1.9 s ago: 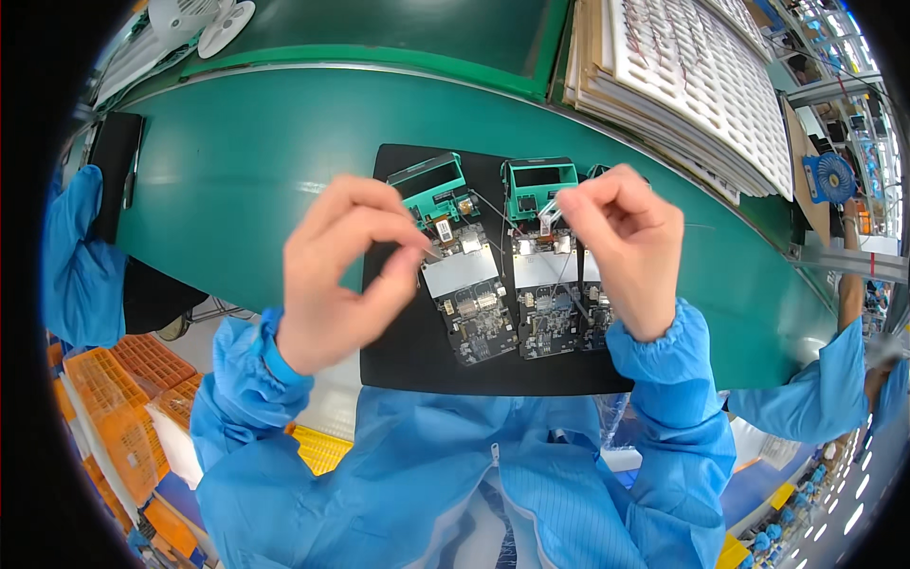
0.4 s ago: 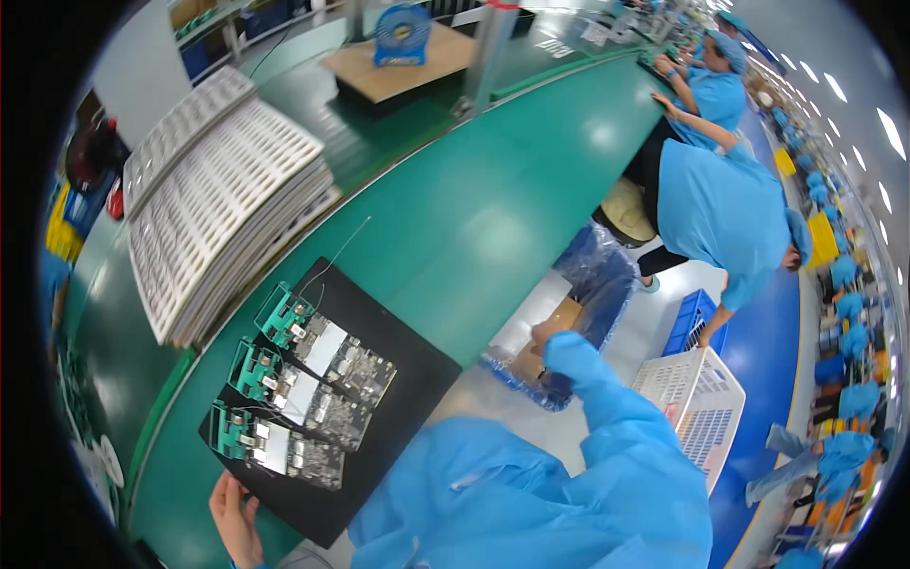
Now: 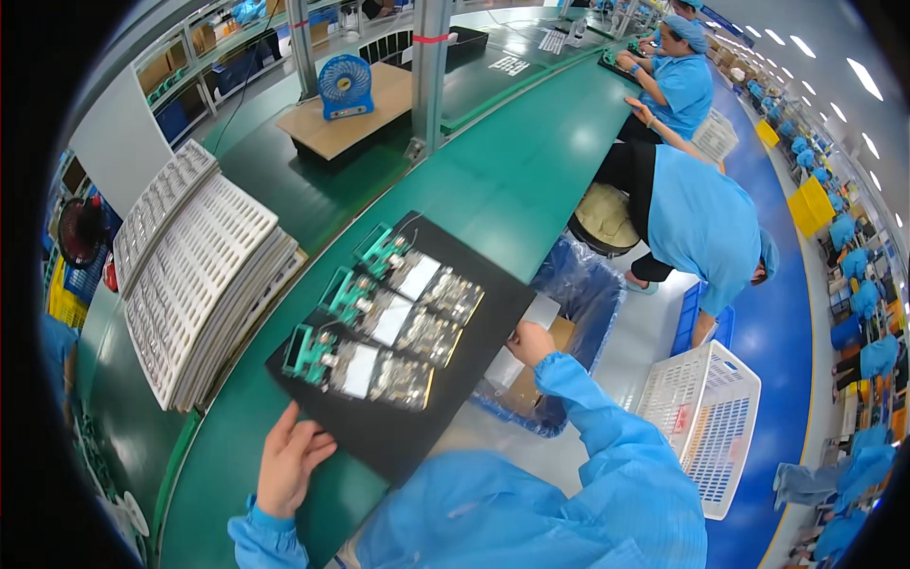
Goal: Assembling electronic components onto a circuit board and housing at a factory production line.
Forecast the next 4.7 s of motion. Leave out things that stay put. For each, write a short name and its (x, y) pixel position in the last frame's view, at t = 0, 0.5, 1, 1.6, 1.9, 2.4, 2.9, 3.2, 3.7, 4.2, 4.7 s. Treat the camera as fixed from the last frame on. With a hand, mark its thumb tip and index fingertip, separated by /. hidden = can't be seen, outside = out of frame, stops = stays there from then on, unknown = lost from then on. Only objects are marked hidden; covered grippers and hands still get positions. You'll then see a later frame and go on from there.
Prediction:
black tray with three circuit boards in green housings: (398, 346) (341, 397) (242, 456) stops
small rectangular speaker with wires: hidden hidden hidden hidden hidden (110, 311) (111, 294) (99, 288) (78, 335) (84, 386) (94, 411)
left hand: (306, 426)/(294, 404) (307, 419)/(301, 383) (244, 558)/(251, 556) outside outside outside outside outside outside outside (158, 543)/(154, 540)
right hand: (509, 344)/(511, 338) (481, 447)/(484, 434) (331, 545)/(329, 534) (88, 415)/(89, 404) (88, 344)/(94, 338) (109, 315)/(121, 299) (109, 298)/(114, 286) (103, 289)/(108, 292) (81, 333)/(89, 332) (86, 382)/(93, 378) (100, 415)/(108, 413)

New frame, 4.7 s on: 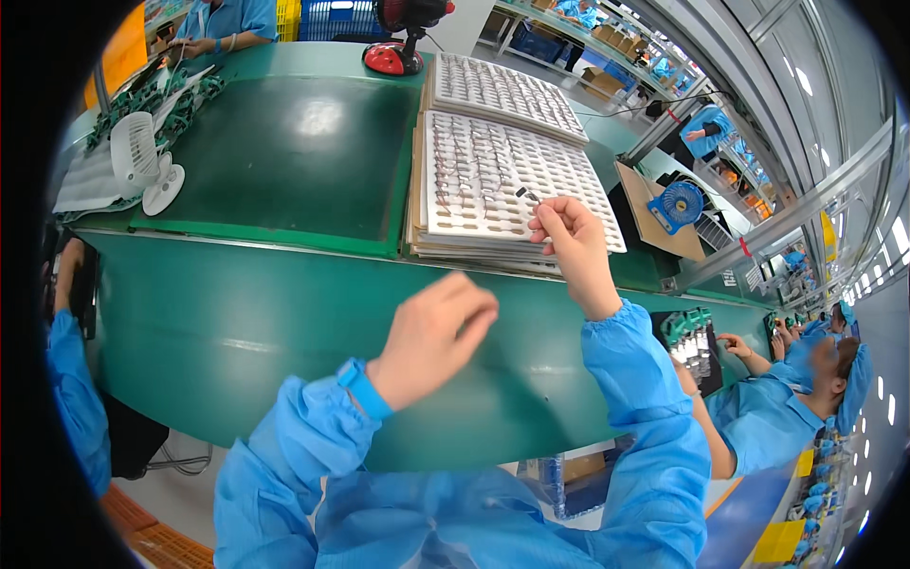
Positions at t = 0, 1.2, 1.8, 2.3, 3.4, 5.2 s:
small rectangular speaker with wires: (522, 192) (523, 344) (524, 346) (525, 345) (527, 344) (533, 342)
left hand: (488, 315)/(489, 310) (497, 168)/(487, 164) (492, 165)/(483, 162) (485, 157)/(478, 156) (490, 155)/(478, 156) (420, 191)/(422, 188)
right hand: (541, 209)/(535, 212) (541, 351)/(533, 351) (542, 352)/(535, 352) (544, 351)/(536, 351) (545, 349)/(538, 350) (549, 347)/(545, 350)

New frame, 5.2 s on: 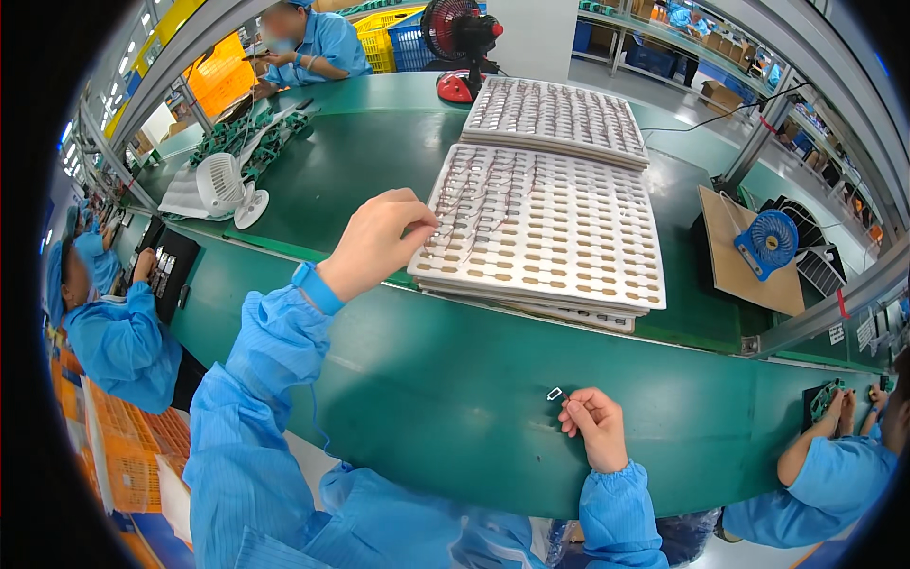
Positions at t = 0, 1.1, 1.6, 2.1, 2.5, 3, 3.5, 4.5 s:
small rectangular speaker with wires: (555, 394) (552, 396) (555, 395) (555, 393) (560, 390) (481, 336) (436, 333) (497, 340)
small rectangular speaker with wires: hidden hidden (430, 248) (427, 227) (411, 246) (447, 361) (443, 354) (496, 347)
left hand: (425, 228)/(430, 225) (446, 214)/(448, 209) (433, 258)/(420, 245) (414, 226)/(418, 220) (398, 250)/(406, 242) (458, 382)/(469, 384) (451, 371)/(461, 369) (473, 383)/(483, 377)
right hand: (570, 403)/(566, 405) (569, 406)/(563, 405) (572, 404)/(567, 406) (571, 403)/(567, 405) (573, 401)/(569, 402) (494, 365)/(488, 362) (451, 360)/(451, 355) (497, 359)/(493, 359)

